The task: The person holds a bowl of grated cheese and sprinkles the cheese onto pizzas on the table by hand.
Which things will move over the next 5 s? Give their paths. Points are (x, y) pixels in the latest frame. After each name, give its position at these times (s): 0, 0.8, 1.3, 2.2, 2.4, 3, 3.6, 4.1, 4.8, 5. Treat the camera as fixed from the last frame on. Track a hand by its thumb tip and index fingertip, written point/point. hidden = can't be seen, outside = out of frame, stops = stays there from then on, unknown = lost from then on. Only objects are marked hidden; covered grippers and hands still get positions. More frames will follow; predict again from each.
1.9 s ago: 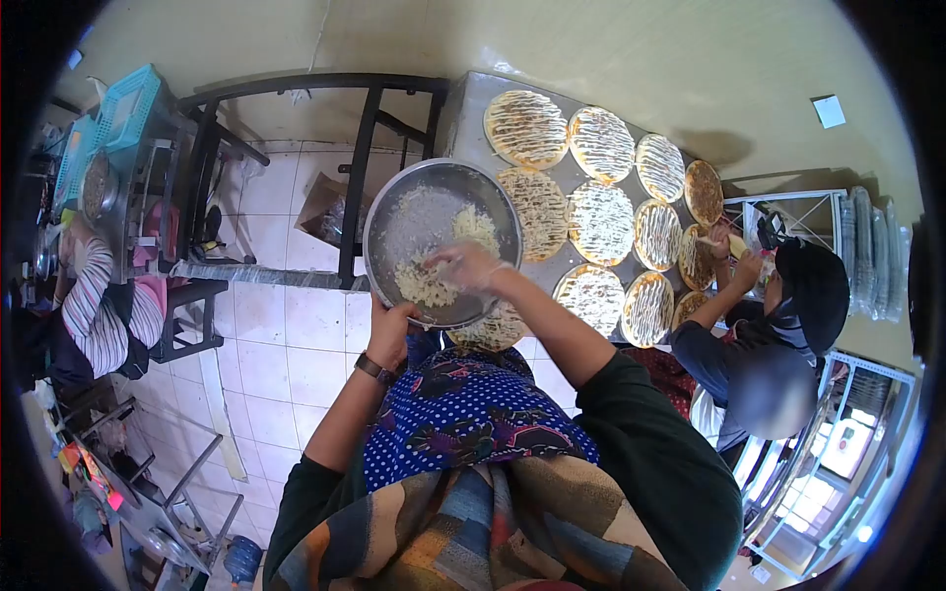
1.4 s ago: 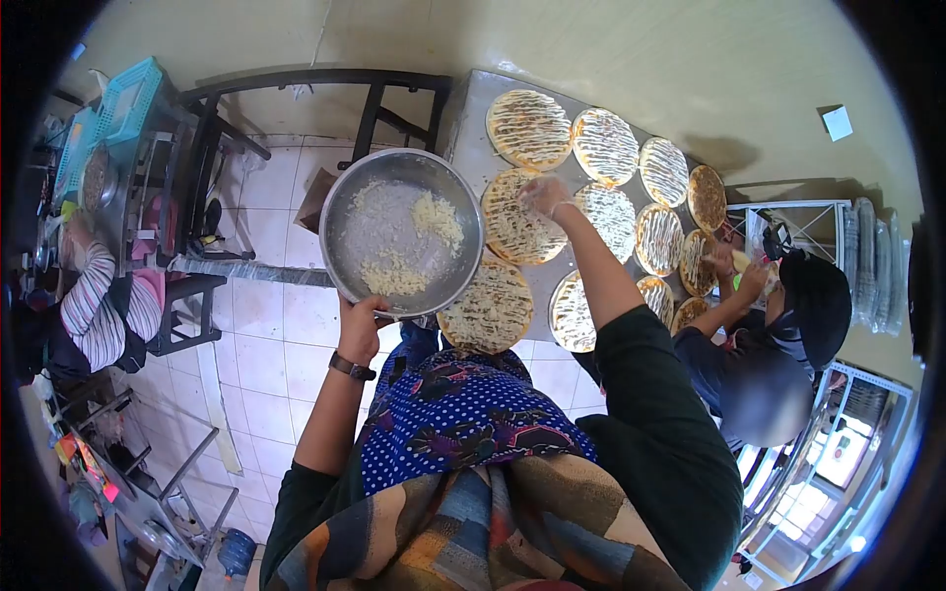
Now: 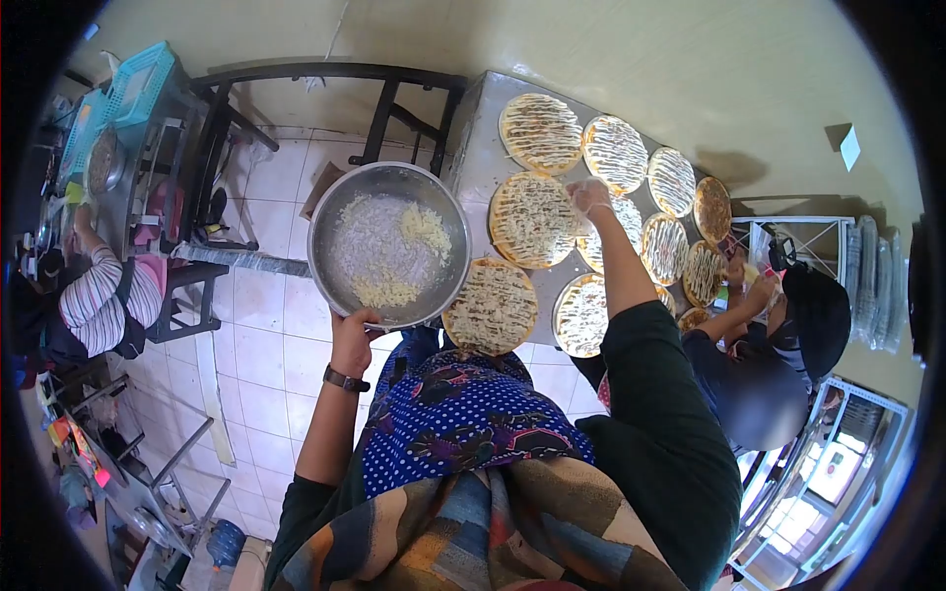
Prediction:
large metal bowl of grated cheese: (389, 245) (416, 242) (456, 252) (449, 248) (450, 251) (457, 259) (456, 257) (460, 251) (475, 217) (487, 197)
left hand: (372, 316)/(355, 288) (394, 311)/(381, 283) (415, 312)/(404, 283) (414, 316)/(400, 281) (413, 318)/(399, 282) (419, 321)/(405, 287) (418, 319)/(404, 283) (425, 317)/(412, 286) (443, 283)/(416, 243) (455, 259)/(438, 230)
right hand: (573, 192)/(570, 191) (464, 221)/(461, 218) (443, 209)/(433, 199) (471, 269)/(469, 261) (475, 252)/(462, 239) (450, 236)/(446, 232) (478, 237)/(477, 230) (436, 260)/(439, 245) (419, 229)/(410, 236) (453, 192)/(445, 195)

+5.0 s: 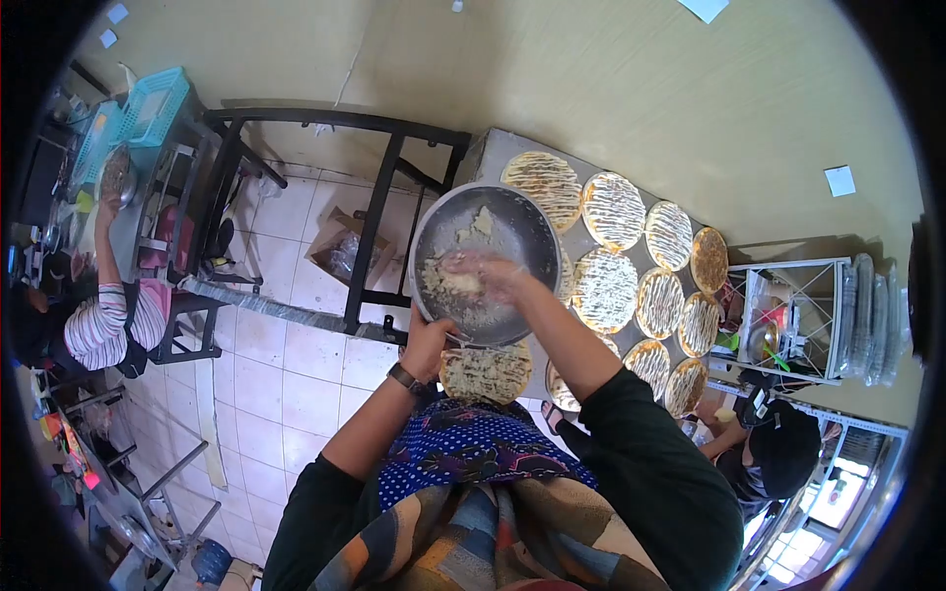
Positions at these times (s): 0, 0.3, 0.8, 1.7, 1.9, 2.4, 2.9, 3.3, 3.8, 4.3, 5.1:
large metal bowl of grated cheese: (485, 264) (476, 228) (426, 233) (400, 249) (397, 250) (396, 252) (397, 256) (400, 257) (396, 258) (396, 258) (411, 269)
left hand: (453, 323)/(438, 293) (450, 288)/(433, 261) (406, 298)/(392, 277) (385, 318)/(374, 295) (384, 320)/(372, 298) (382, 321)/(372, 299) (382, 324)/(373, 301) (385, 327)/(375, 303) (385, 328)/(374, 305) (385, 328)/(374, 305) (390, 338)/(383, 315)
right hand: (453, 261)/(445, 262) (537, 172)/(533, 171) (559, 168)/(559, 169) (563, 173)/(566, 173) (549, 153)/(550, 152) (546, 161)/(546, 160) (534, 194)/(531, 191) (565, 210)/(563, 208) (576, 167)/(584, 170) (531, 153)/(527, 153) (582, 184)/(576, 182)

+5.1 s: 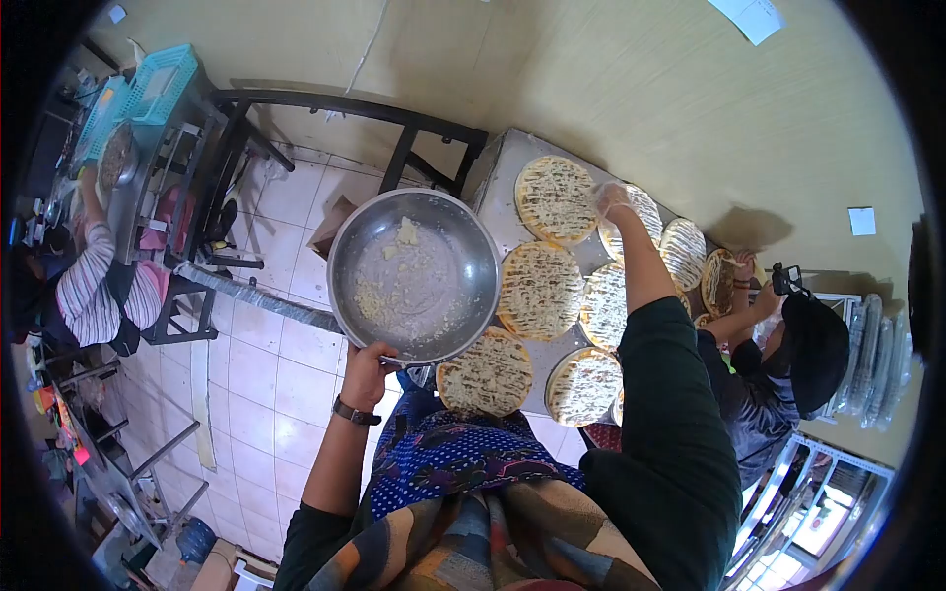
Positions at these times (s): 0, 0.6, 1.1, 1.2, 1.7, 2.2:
large metal bowl of grated cheese: (414, 276) (456, 315) (474, 339) (469, 336) (460, 340) (456, 339)
left hand: (388, 349)/(381, 323) (413, 377)/(401, 340) (418, 393)/(412, 352) (416, 393)/(409, 352) (409, 394)/(399, 352) (407, 392)/(397, 350)
right hand: (600, 195)/(594, 192) (432, 303)/(422, 290) (437, 310)/(435, 297) (420, 347)/(416, 333) (461, 324)/(450, 308) (447, 376)/(440, 364)

